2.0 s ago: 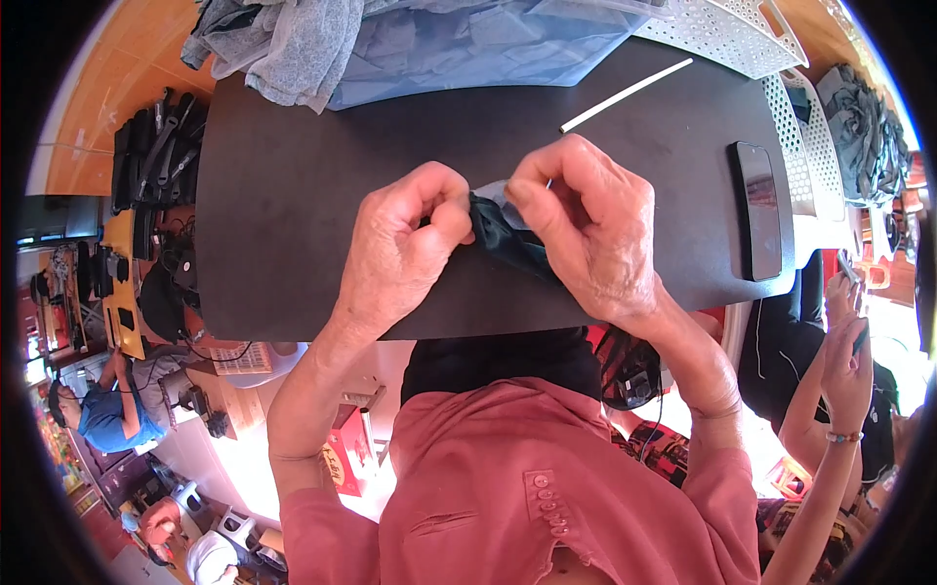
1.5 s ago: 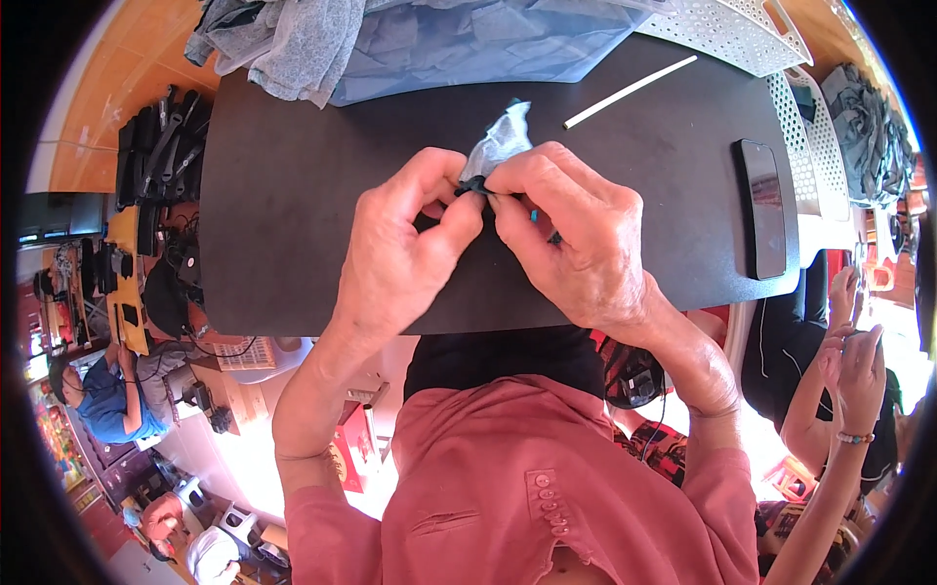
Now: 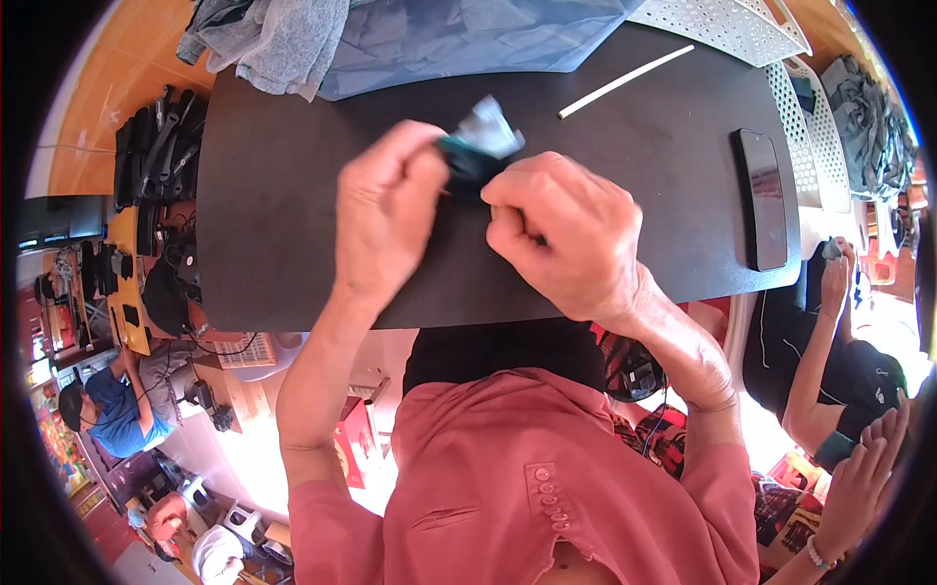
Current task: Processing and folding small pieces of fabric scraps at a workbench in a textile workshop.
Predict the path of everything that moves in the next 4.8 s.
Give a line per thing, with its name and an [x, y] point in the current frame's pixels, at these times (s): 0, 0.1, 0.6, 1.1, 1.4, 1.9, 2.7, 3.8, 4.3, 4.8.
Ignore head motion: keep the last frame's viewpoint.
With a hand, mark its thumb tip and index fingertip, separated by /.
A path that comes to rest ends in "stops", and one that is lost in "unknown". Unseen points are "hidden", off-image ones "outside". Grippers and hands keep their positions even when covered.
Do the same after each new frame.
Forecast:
dark green velvet fabric piece with grey reverse: [474, 155] [466, 145] [500, 178] [489, 148] [490, 129] [470, 151] [452, 197] [460, 174] [462, 221] [493, 189]
left hand: [432, 158]/[445, 156] [426, 153]/[433, 144] [474, 185]/[475, 183] [461, 169]/[462, 168] [459, 148]/[466, 142] [361, 130]/[403, 127] [443, 150]/[479, 132] [472, 211]/[519, 200] [435, 149]/[470, 137] [459, 175]/[483, 153]
right hand: [499, 210]/[504, 195] [506, 210]/[511, 182] [499, 188]/[495, 165] [511, 213]/[494, 175] [503, 212]/[491, 160] [489, 206]/[488, 130] [484, 292]/[467, 153] [574, 221]/[428, 194] [570, 220]/[413, 209] [579, 229]/[451, 203]

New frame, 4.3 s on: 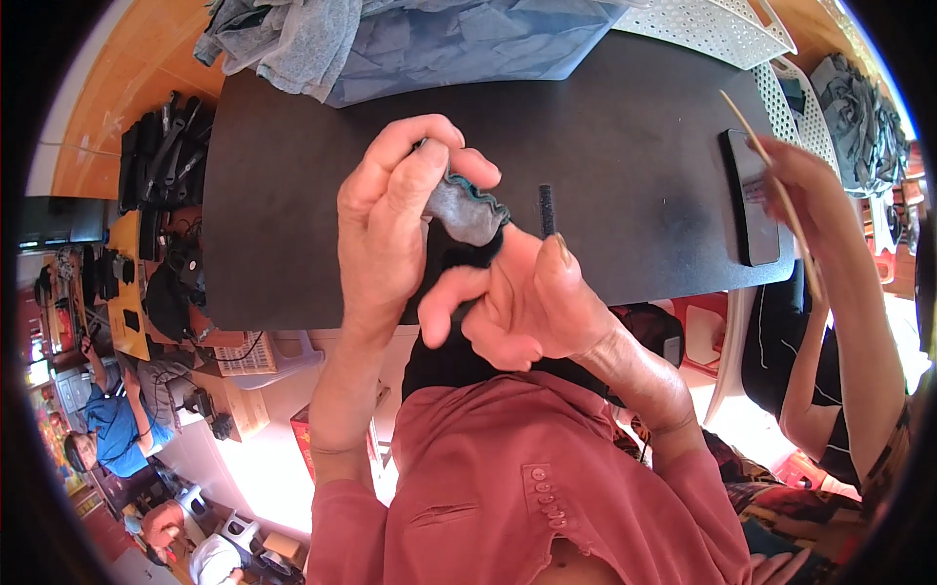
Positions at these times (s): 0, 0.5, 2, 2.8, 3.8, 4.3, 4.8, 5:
dark green velvet fabric piece with grey reverse: [468, 216] [498, 188] [536, 178] [529, 187] [545, 237] [567, 254] [575, 264] [574, 274]
left hand: [444, 148]/[477, 138] [466, 173]/[487, 155] [512, 216]/[523, 149] [454, 165]/[453, 123] [545, 210]/[552, 192] [566, 250]/[557, 224] [568, 263]/[552, 234] [568, 271]/[551, 244]
right hand: [571, 213]/[420, 207] [579, 223]/[457, 199] [493, 297]/[499, 242] [545, 223]/[500, 181] [549, 268]/[536, 256] [577, 289]/[568, 289] [594, 299]/[572, 290] [585, 306]/[571, 293]

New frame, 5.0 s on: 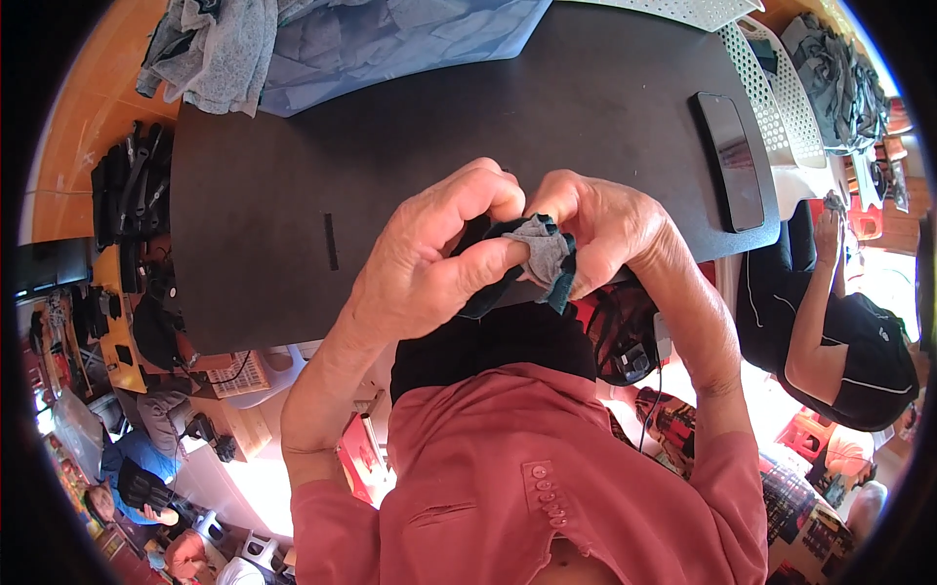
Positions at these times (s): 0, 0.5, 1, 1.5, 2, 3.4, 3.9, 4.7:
dark green velvet fabric piece with grey reverse: [533, 257] [497, 214] [477, 191] [483, 192] [475, 174] [465, 194] [466, 190] [473, 180]
left hand: [525, 256]/[504, 230] [485, 209]/[467, 213] [455, 191]/[458, 195] [459, 185]/[463, 178] [487, 252]/[490, 242] [444, 183]/[446, 190] [447, 184]/[444, 183] [461, 192]/[456, 196]
right hand: [550, 290]/[534, 279] [516, 230]/[494, 226] [479, 199]/[458, 195] [485, 203]/[481, 191] [471, 182]/[479, 176] [472, 176]/[459, 162] [470, 175]/[470, 165] [477, 169]/[473, 160]

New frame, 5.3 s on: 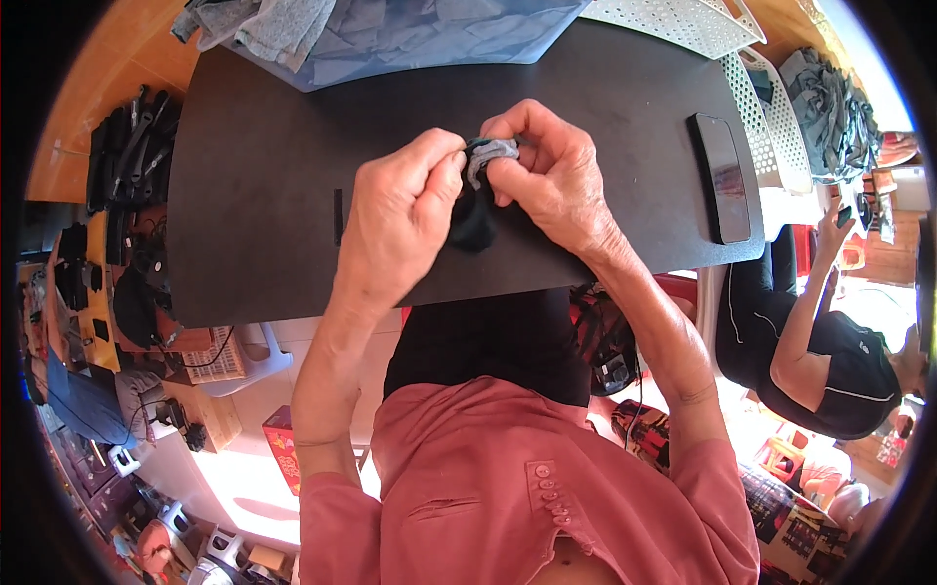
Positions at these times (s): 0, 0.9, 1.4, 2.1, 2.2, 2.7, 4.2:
dark green velvet fabric piece with grey reverse: [477, 183] [480, 172] [464, 179] [463, 181] [464, 181] [472, 136] [483, 179]
left hand: [452, 158]/[454, 155] [461, 175]/[456, 180] [444, 154]/[440, 149] [446, 153]/[451, 158] [443, 150]/[452, 159] [488, 215]/[495, 208] [464, 187]/[451, 190]
right hand: [491, 164]/[492, 151] [477, 160]/[474, 152] [478, 155]/[474, 145] [486, 164]/[466, 145] [487, 158]/[465, 143] [482, 133]/[493, 127] [485, 154]/[480, 134]

